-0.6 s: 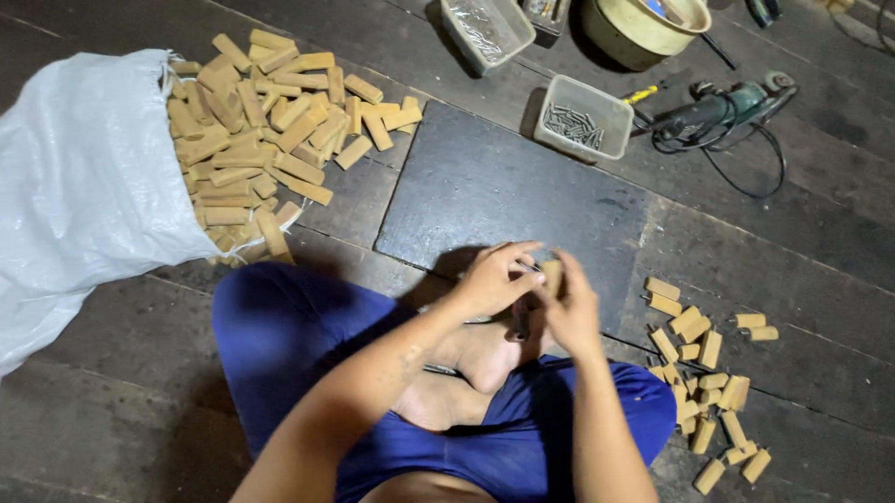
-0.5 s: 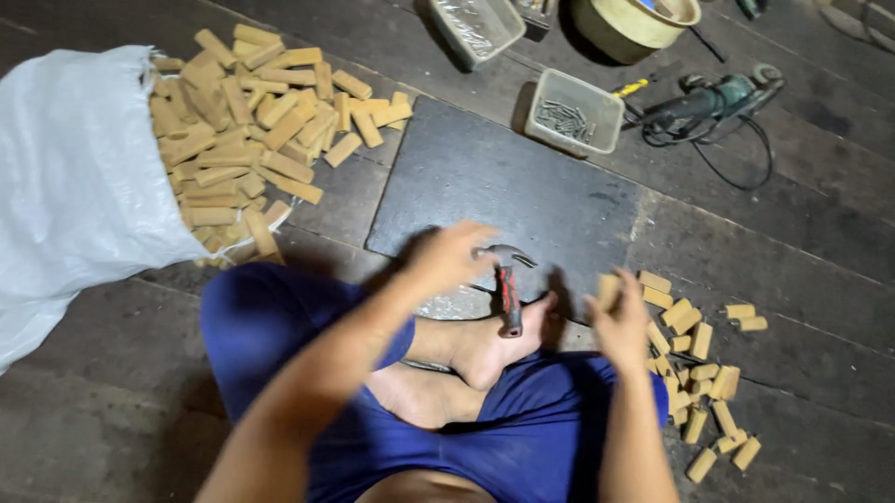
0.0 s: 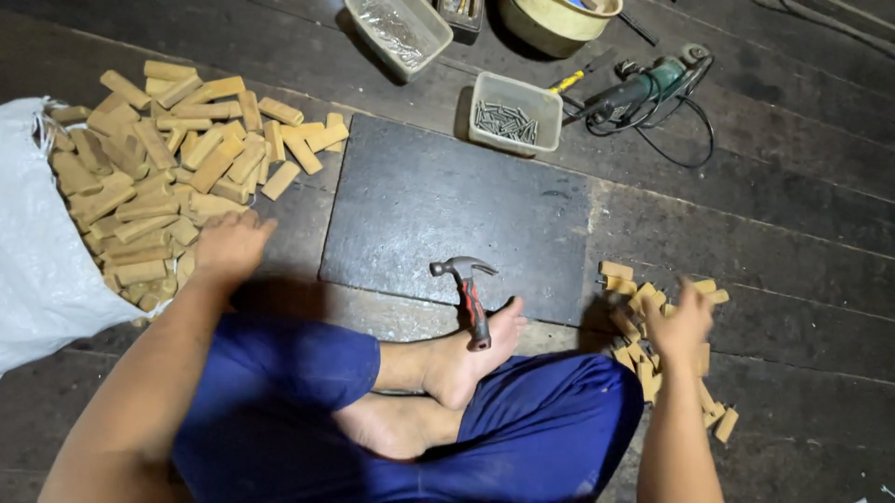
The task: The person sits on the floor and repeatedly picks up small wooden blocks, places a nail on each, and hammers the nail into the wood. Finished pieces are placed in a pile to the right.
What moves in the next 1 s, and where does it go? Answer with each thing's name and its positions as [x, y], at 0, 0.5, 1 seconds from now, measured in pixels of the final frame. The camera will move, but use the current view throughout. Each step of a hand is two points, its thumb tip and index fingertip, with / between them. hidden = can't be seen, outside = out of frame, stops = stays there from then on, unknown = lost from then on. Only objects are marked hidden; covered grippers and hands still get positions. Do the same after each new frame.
left hand: [259, 235]/[272, 225] [426, 235]/[428, 218] [438, 245]/[433, 221]
right hand: [645, 298]/[681, 276] [485, 130]/[483, 119] [493, 136]/[498, 119]

